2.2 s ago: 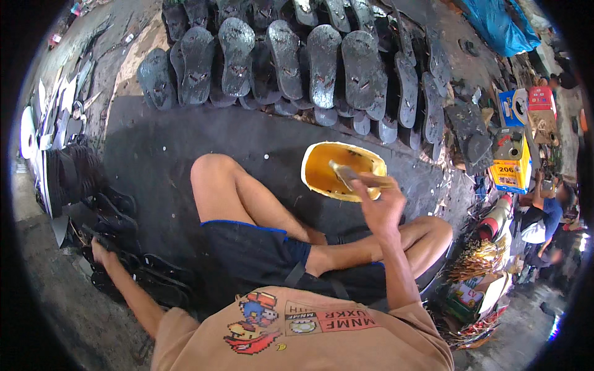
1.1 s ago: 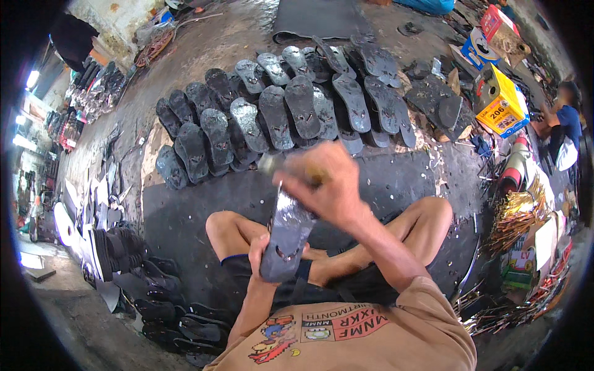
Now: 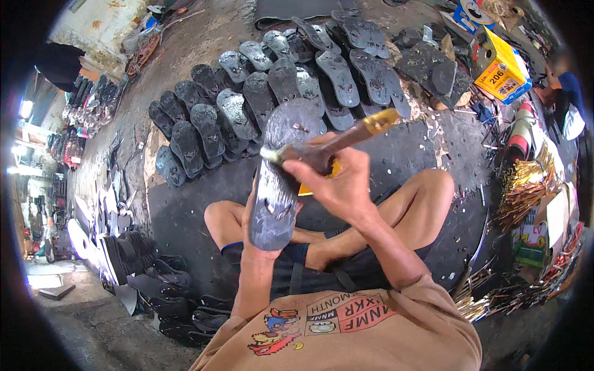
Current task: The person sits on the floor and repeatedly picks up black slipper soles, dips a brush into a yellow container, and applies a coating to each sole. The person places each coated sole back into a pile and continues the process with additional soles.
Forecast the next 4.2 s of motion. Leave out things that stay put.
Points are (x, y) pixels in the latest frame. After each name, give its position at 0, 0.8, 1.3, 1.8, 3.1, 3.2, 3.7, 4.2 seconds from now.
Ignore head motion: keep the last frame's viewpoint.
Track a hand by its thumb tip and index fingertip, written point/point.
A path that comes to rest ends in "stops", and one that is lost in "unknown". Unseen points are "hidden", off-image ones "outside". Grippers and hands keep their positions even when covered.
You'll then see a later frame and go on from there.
wooden-handled paintbrush: (325, 147) (340, 172) (290, 279) (382, 117) (341, 165) (331, 168) (364, 178) (297, 180)
black slipper sole: (280, 176) (274, 153) (274, 143) (257, 137) (323, 75) stops
black slipper sole with white sticker: hidden hidden hidden hidden hidden (167, 278) (235, 226) (276, 192)
left hand: (250, 192)/(264, 173) (248, 178)/(267, 163) (245, 166)/(264, 151) (239, 167)/(255, 150) (174, 272)/(174, 281) (165, 276)/(166, 284) (242, 253)/(237, 236) (250, 215)/(279, 198)
right hand: (285, 194)/(293, 184) (294, 199)/(301, 186) (287, 266)/(287, 254) (366, 117)/(372, 118) (339, 167)/(345, 160) (338, 166)/(343, 158) (368, 160)/(367, 161) (285, 185)/(292, 167)

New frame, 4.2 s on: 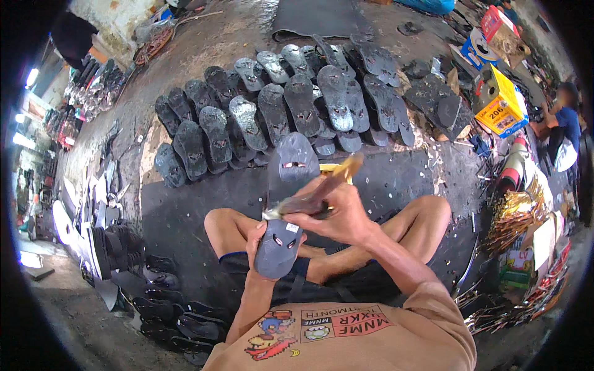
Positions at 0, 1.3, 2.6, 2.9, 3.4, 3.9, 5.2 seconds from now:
wooden-handled paintbrush: (311, 196) (323, 251) (376, 104) (421, 142) (425, 144) (352, 164) (331, 162)
black slipper sole with white sticker: (286, 206) (289, 166) (312, 199) (338, 77) (366, 92) stops
black slipper sole: hidden hidden hidden hidden hidden (160, 284) (278, 200)
left hand: (257, 226)/(286, 212) (285, 195)/(276, 166) (270, 212)/(289, 189) (323, 84)/(327, 78) (342, 152)/(344, 145) (162, 280)/(167, 284) (247, 223)/(277, 206)
right hand: (299, 200)/(308, 184) (296, 242)/(301, 232) (347, 117)/(363, 122) (404, 137)/(406, 142) (426, 141)/(422, 145) (349, 166)/(357, 160) (318, 184)/(324, 167)

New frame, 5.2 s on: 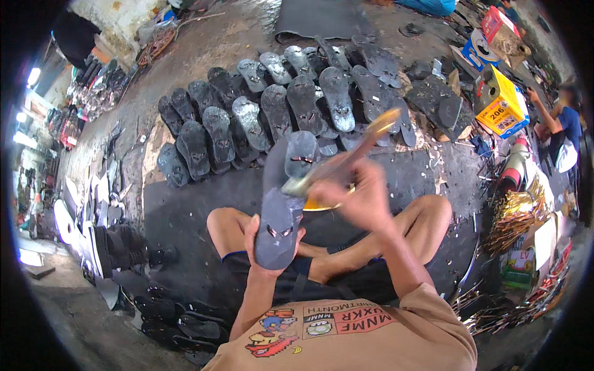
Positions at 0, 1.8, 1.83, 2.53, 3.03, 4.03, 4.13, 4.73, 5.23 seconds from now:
wooden-handled paintbrush: (336, 161) (338, 213) (333, 244) (383, 98) (408, 132) (399, 163) (407, 158) (344, 180) (387, 180)
black slipper sole: (283, 199) (294, 168) (293, 169) (311, 194) (193, 169) (177, 160) stops
black slipper sole: hidden hidden hidden hidden hidden hidden hidden (161, 279) (232, 220)
left hand: (253, 222)/(283, 206) (264, 186)/(287, 172) (264, 186)/(286, 173) (264, 212)/(293, 198) (182, 194)/(185, 174) (178, 261)/(172, 262) (174, 278)/(175, 281) (173, 290)/(167, 289) (248, 251)/(247, 237)
right hand: (324, 183)/(330, 166) (305, 238)/(316, 221) (304, 243)/(315, 224) (353, 109)/(367, 112) (378, 127)/(385, 125) (392, 160)/(407, 152) (397, 163)/(414, 147) (348, 180)/(352, 176) (392, 172)/(389, 172)

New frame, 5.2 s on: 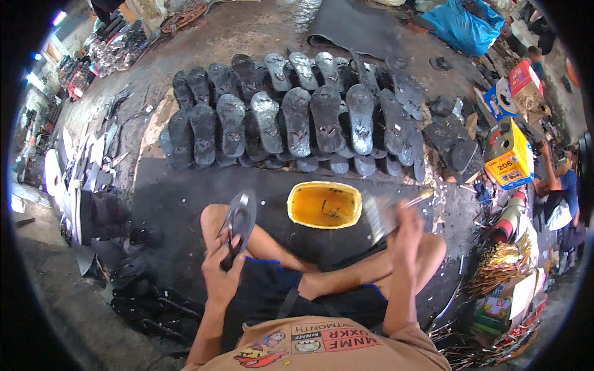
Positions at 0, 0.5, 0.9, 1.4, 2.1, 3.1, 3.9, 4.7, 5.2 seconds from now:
wooden-handled paintbrush: (392, 211) (328, 183) (356, 194) (366, 199) (349, 242) (428, 186) (413, 183) (385, 216) (403, 183)
black slipper sole: (238, 227) (294, 238) (291, 227) (303, 199) (302, 181) (375, 52) (379, 71) stops
black slipper sole: hidden hidden hidden hidden hidden hidden hidden (185, 309) (175, 259)
left hand: (240, 255)/(241, 240) (268, 238)/(294, 231) (259, 242)/(293, 241) (278, 207)/(297, 189) (272, 197)/(289, 178) (363, 50)/(365, 52) (156, 268)/(141, 280) (194, 315)/(173, 316) (201, 276)/(175, 259)
right hand: (399, 205)/(395, 204) (307, 202)/(320, 193) (340, 192)/(356, 176) (319, 224)/(326, 214) (329, 232)/(336, 223) (413, 177)/(416, 181) (399, 181)/(406, 176) (379, 213)/(384, 211) (421, 182)/(407, 176)

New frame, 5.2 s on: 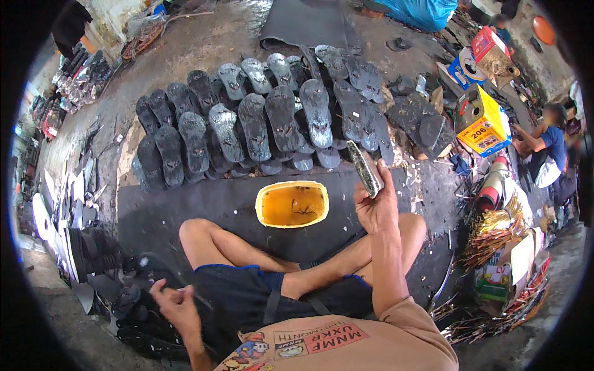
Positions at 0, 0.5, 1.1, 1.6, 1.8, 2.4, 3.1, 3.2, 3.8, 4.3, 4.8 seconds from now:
wooden-handled paintbrush: (365, 169) (339, 194) (267, 179) (331, 142) (342, 164) (286, 258) (340, 120) (375, 134) (380, 158) (338, 179) (354, 182)
black slipper sole: (162, 280) (201, 263) (249, 240) (265, 239) (255, 228) (259, 193) (292, 212) (270, 176) (293, 61) (299, 63) (299, 63)
left hand: (190, 292)/(163, 280) (217, 284)/(205, 270) (228, 253)/(245, 237) (223, 253)/(255, 240) (229, 240)/(240, 219) (233, 202)/(242, 179) (247, 223)/(269, 201) (224, 188)/(245, 165) (280, 72)/(282, 70) (172, 312)/(162, 327) (208, 335)/(188, 343)
right hand: (383, 164)/(368, 161) (355, 188)/(346, 187) (256, 200)/(267, 187) (301, 166)/(316, 152) (298, 182)/(308, 170) (259, 266)/(264, 252) (318, 142)/(334, 139) (349, 133)/(359, 134) (365, 157)/(367, 160) (334, 180)/(340, 175) (350, 180)/(352, 176)

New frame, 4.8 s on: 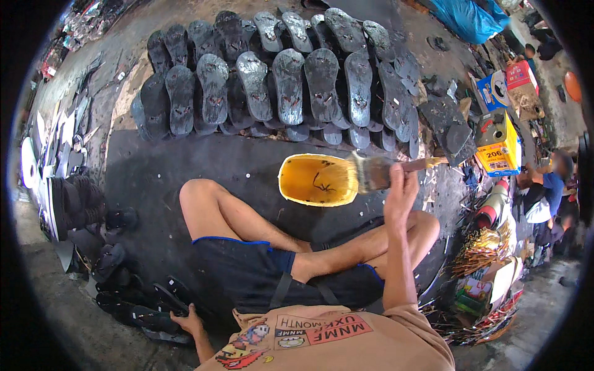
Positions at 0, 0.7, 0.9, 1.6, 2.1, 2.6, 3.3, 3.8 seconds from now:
wooden-handled paintbrush: (388, 171) (408, 167) (408, 165) (389, 170) (338, 216) (422, 156) (330, 244) (360, 199)
black slipper sole: (174, 299) (169, 286) (161, 263) (242, 201) (275, 192) (286, 191) (300, 153) (305, 159)
left hand: (190, 302)/(169, 309) (184, 295)/(167, 295) (173, 280)/(155, 280) (222, 227)/(239, 210) (240, 218)/(272, 210) (277, 212)/(285, 194) (272, 169)/(292, 146) (282, 174)/(300, 152)
right hand: (385, 169)/(386, 165) (428, 168)/(414, 162) (424, 167)/(410, 160) (383, 170)/(381, 162) (315, 198)/(332, 183) (375, 163)/(385, 153) (321, 225)/(326, 210) (342, 210)/(347, 202)

